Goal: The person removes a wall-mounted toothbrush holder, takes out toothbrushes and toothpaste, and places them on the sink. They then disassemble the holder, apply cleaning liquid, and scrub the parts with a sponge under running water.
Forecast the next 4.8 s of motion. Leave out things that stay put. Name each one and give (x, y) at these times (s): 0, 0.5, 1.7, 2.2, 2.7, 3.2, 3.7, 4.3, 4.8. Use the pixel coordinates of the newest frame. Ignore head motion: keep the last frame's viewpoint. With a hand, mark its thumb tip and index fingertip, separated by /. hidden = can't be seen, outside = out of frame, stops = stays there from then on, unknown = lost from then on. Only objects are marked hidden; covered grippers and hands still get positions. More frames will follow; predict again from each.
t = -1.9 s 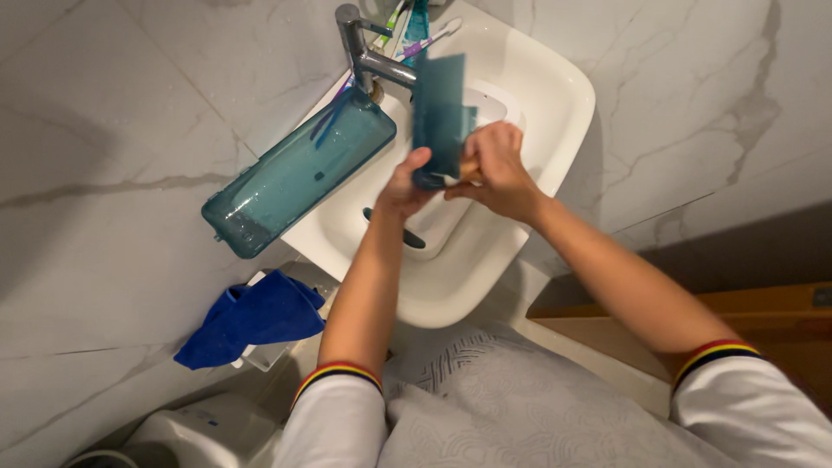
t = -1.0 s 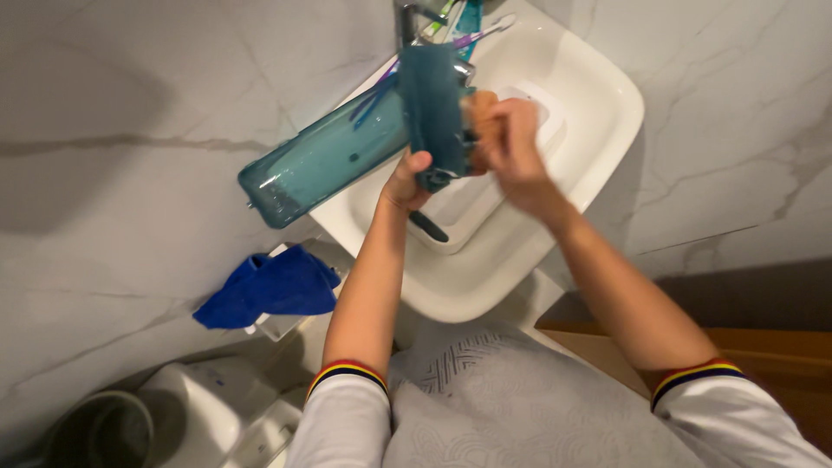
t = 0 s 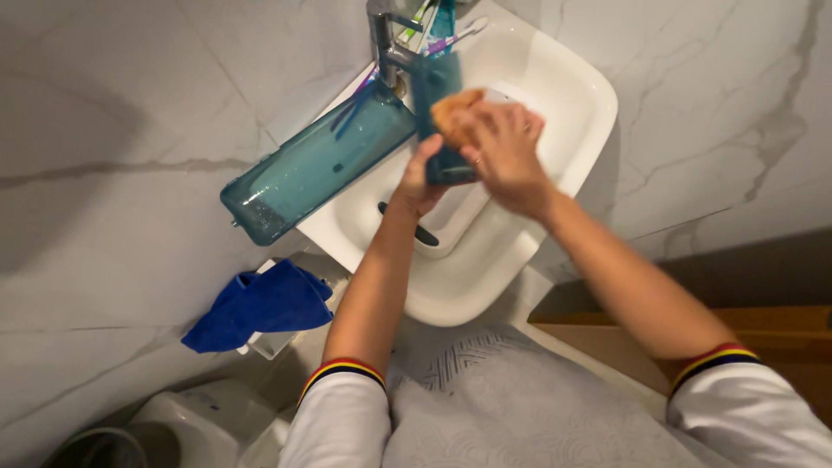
small teal plastic holder compartment: (439, 117) (454, 121) (469, 146) (456, 145) (459, 146) (475, 147) (467, 143) (472, 145) (479, 141)
orange sponge: (456, 114) (461, 188) (481, 163) (465, 187) hidden hidden hidden hidden (485, 191)
left hand: (439, 139)/(463, 130) (451, 137)/(465, 136) (472, 139)/(492, 158) (457, 139)/(479, 156) (467, 155)/(471, 145) (476, 170)/(468, 130) (472, 174)/(457, 125) stops
right hand: (467, 150)/(462, 120) (452, 201)/(451, 193) (497, 163)/(498, 152) (475, 201)/(476, 189) (489, 157)/(470, 144) (486, 134)/(494, 111) (476, 159)/(485, 137) (486, 152)/(498, 129) (475, 189)/(485, 160)

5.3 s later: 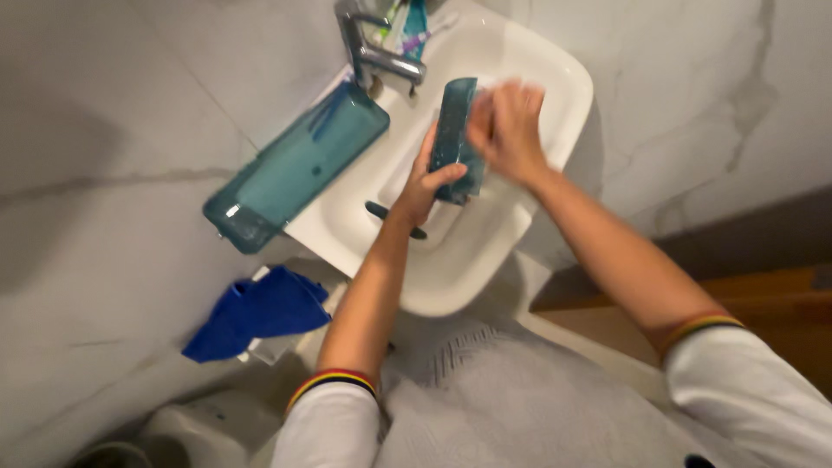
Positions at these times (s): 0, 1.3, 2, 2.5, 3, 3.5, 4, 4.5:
small teal plastic holder compartment: (456, 138) (461, 141) (447, 135) (454, 154) (464, 159) (476, 151) (469, 138) (451, 142)
orange sponge: hidden (439, 185) (456, 156) (469, 134) (497, 116) (513, 77) (499, 79) (462, 77)
left hand: (460, 172)/(446, 120) (420, 133)/(443, 144) (409, 135)/(439, 140) (411, 133)/(441, 144) (415, 131)/(449, 141) (437, 137)/(447, 134) (479, 162)/(449, 117) (475, 162)/(445, 119)
right hand: (470, 134)/(479, 110) (449, 176)/(457, 164) (449, 174)/(450, 175) (468, 149)/(464, 140) (500, 112)/(499, 115) (516, 76)/(520, 70) (510, 74)/(507, 72) (477, 89)/(475, 84)

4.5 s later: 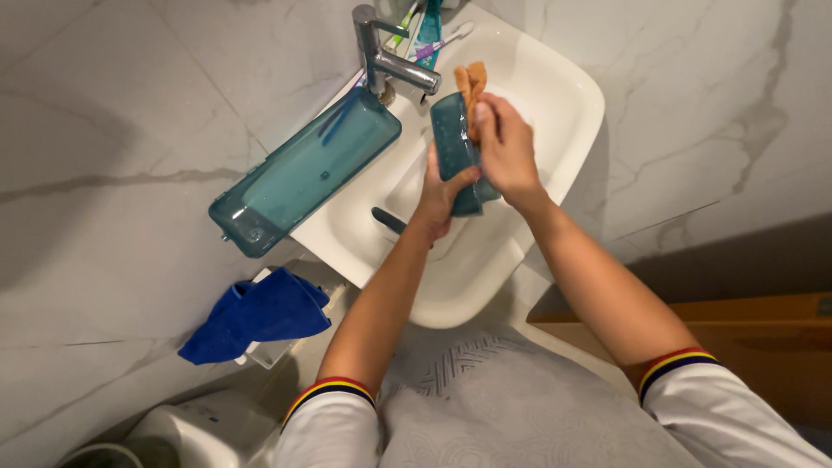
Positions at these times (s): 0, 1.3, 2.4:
small teal plastic holder compartment: (458, 153) (438, 150) (442, 153)
orange sponge: (471, 91) (467, 191) (472, 199)
left hand: (481, 174)/(452, 131) (448, 155)/(447, 140) (451, 156)/(441, 142)
right hand: (486, 103)/(483, 98) (470, 179)/(452, 176) (459, 221)/(458, 187)

